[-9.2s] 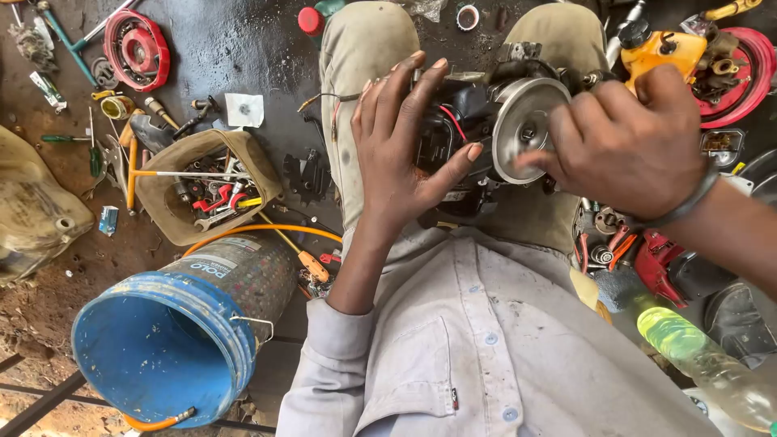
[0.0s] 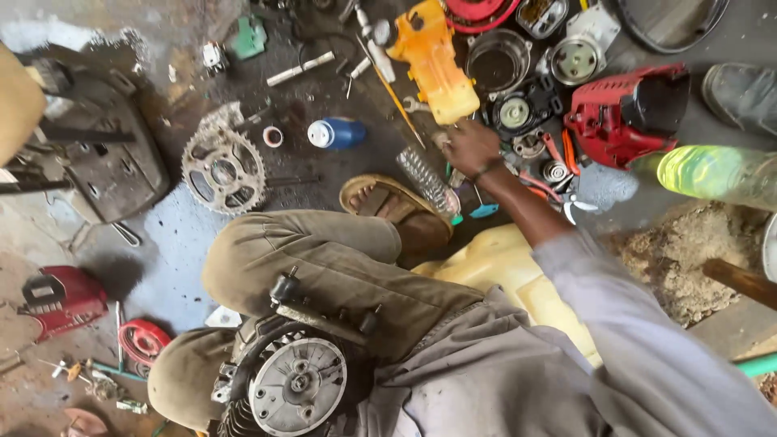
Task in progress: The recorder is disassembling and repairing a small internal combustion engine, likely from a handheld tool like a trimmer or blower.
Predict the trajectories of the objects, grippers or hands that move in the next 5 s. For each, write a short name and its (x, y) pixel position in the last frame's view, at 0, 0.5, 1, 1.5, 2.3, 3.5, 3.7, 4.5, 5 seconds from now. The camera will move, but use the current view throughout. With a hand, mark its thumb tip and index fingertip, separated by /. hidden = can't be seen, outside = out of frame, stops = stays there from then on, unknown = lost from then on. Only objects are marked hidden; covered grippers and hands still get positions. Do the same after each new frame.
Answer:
round metal flywheel housing: (498, 61) (498, 61) (403, 257) outside (304, 429) (331, 378) (339, 400) (363, 390) (371, 369)
small dirty rag: (443, 142) (450, 197) (466, 313) (433, 331) (379, 361) (345, 351) (293, 343) (297, 377) (337, 331)
right hand: (451, 139)/(454, 133) (492, 111)/(486, 108) (484, 289)/(462, 285) (399, 377)/(379, 373) (383, 404)/(377, 383) (361, 377)/(358, 359) (334, 349)/(308, 348) (344, 403)/(308, 405) (375, 351)/(358, 337)

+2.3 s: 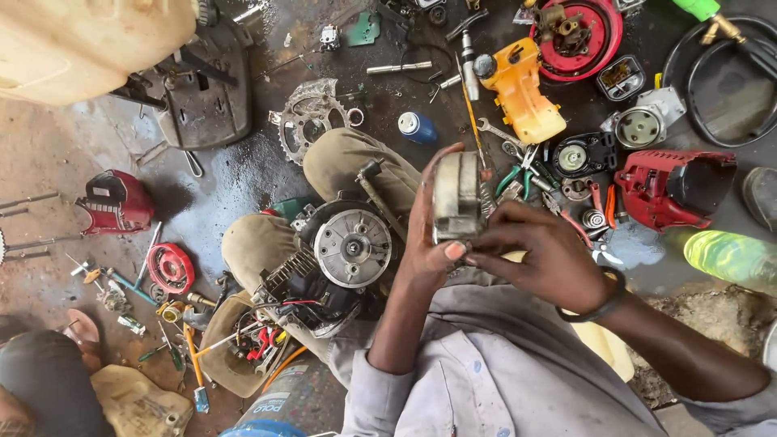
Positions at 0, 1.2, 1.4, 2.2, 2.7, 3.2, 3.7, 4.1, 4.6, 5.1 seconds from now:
round metal flywheel housing: (458, 198) (450, 211) (458, 222) (472, 229) (476, 224) (468, 220) (467, 204) (464, 204) (464, 204) (489, 198)
small dirty rag: (486, 218) (481, 181) (443, 163) (451, 174) (468, 177) (458, 176) (489, 231) (479, 243) (469, 248) (480, 227)
left hand: (461, 245)/(455, 146) (415, 198)/(460, 174) (396, 185)/(478, 170) (417, 194)/(490, 184) (424, 188)/(504, 185) (415, 186)/(496, 179) (439, 201)/(490, 190) (441, 208)/(478, 177) (445, 206)/(473, 165) (494, 218)/(458, 157)
right hand: (477, 255)/(475, 240) (485, 205)/(487, 192) (470, 180)/(455, 167) (473, 213)/(452, 197) (493, 201)/(483, 186) (495, 201)/(477, 183) (510, 230)/(494, 221) (494, 247)/(486, 237) (501, 267)/(479, 269) (515, 234)/(504, 210)

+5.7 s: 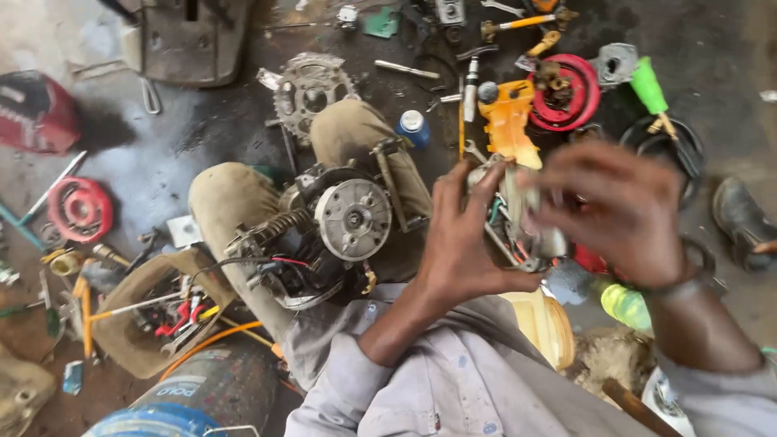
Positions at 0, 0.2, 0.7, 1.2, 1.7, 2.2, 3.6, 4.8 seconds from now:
round metal flywheel housing: (512, 214) (507, 219) (486, 210) (469, 213) (454, 217) (442, 215) (418, 197) (393, 196)
small dirty rag: (524, 194) (525, 252) (518, 236) (530, 198) (506, 176) (460, 188) (435, 264) (423, 245)
left hand: (542, 281)/(509, 163) (531, 280)/(501, 161) (510, 259)/(474, 165) (427, 281)/(377, 162) (439, 270)/(441, 147) (443, 283)/(421, 146) (405, 246)/(414, 147) (345, 205)/(397, 147)
right hand: (534, 211)/(533, 180) (537, 261)/(534, 232) (511, 247)/(521, 227) (502, 199)/(532, 181) (511, 146)/(525, 138) (471, 194)/(486, 163) (441, 301)/(431, 273) (441, 257)/(434, 246)

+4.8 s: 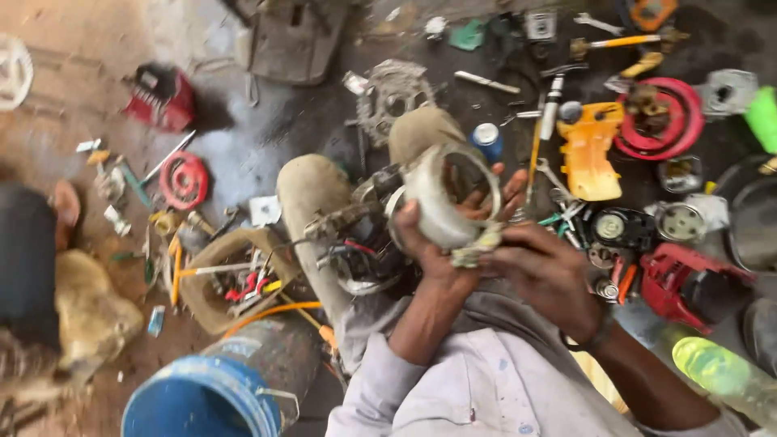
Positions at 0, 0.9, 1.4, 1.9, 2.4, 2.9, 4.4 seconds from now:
round metal flywheel housing: (452, 198) (478, 212) (417, 226) (407, 226) (406, 228) (426, 213) (391, 220)
small dirty rag: (476, 248) (470, 202) (467, 180) hidden hidden hidden hidden
left hand: (405, 201)/(462, 152) (427, 297)/(421, 248) (360, 289)/(311, 261) (346, 294)/(304, 277) (357, 297)/(300, 276) (361, 252)/(296, 231) (345, 247)/(293, 232)
right hand: (492, 264)/(486, 251) (472, 264)/(494, 181) (440, 291)/(406, 196) (433, 282)/(398, 194) (430, 284)/(391, 201) (432, 282)/(456, 173) (414, 277)/(387, 185)

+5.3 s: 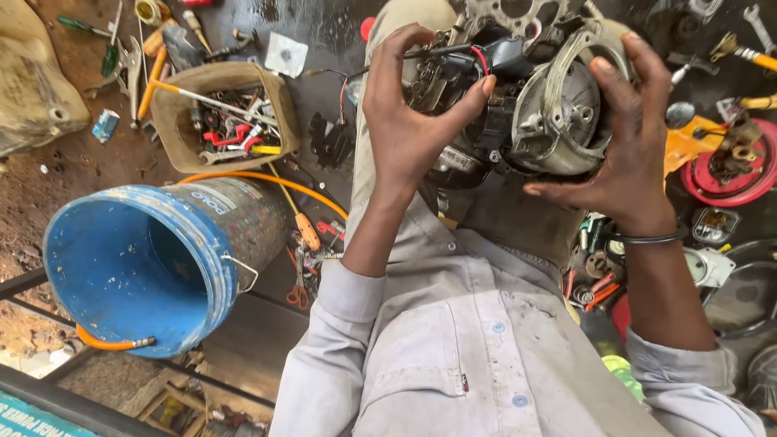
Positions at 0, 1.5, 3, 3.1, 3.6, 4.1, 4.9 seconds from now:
small engine with silver flywheel: (492, 103) (505, 96) (546, 184) (520, 176) (515, 163) (518, 167) (510, 172)
round metal flywheel housing: (571, 103) (566, 103) (566, 173) (556, 171) (546, 160) (559, 162) (545, 168)
left hand: (482, 83)/(425, 33) (450, 72)/(419, 37) (553, 274)/(625, 129) (541, 263)/(605, 118) (540, 243)/(576, 103) (545, 247)/(600, 101) (529, 250)/(575, 106)
right hand: (521, 187)/(601, 66) (562, 196)/(585, 121) (595, 252)/(662, 172) (590, 246)/(635, 177) (600, 236)/(609, 173) (597, 236)/(614, 163) (589, 239)/(601, 167)

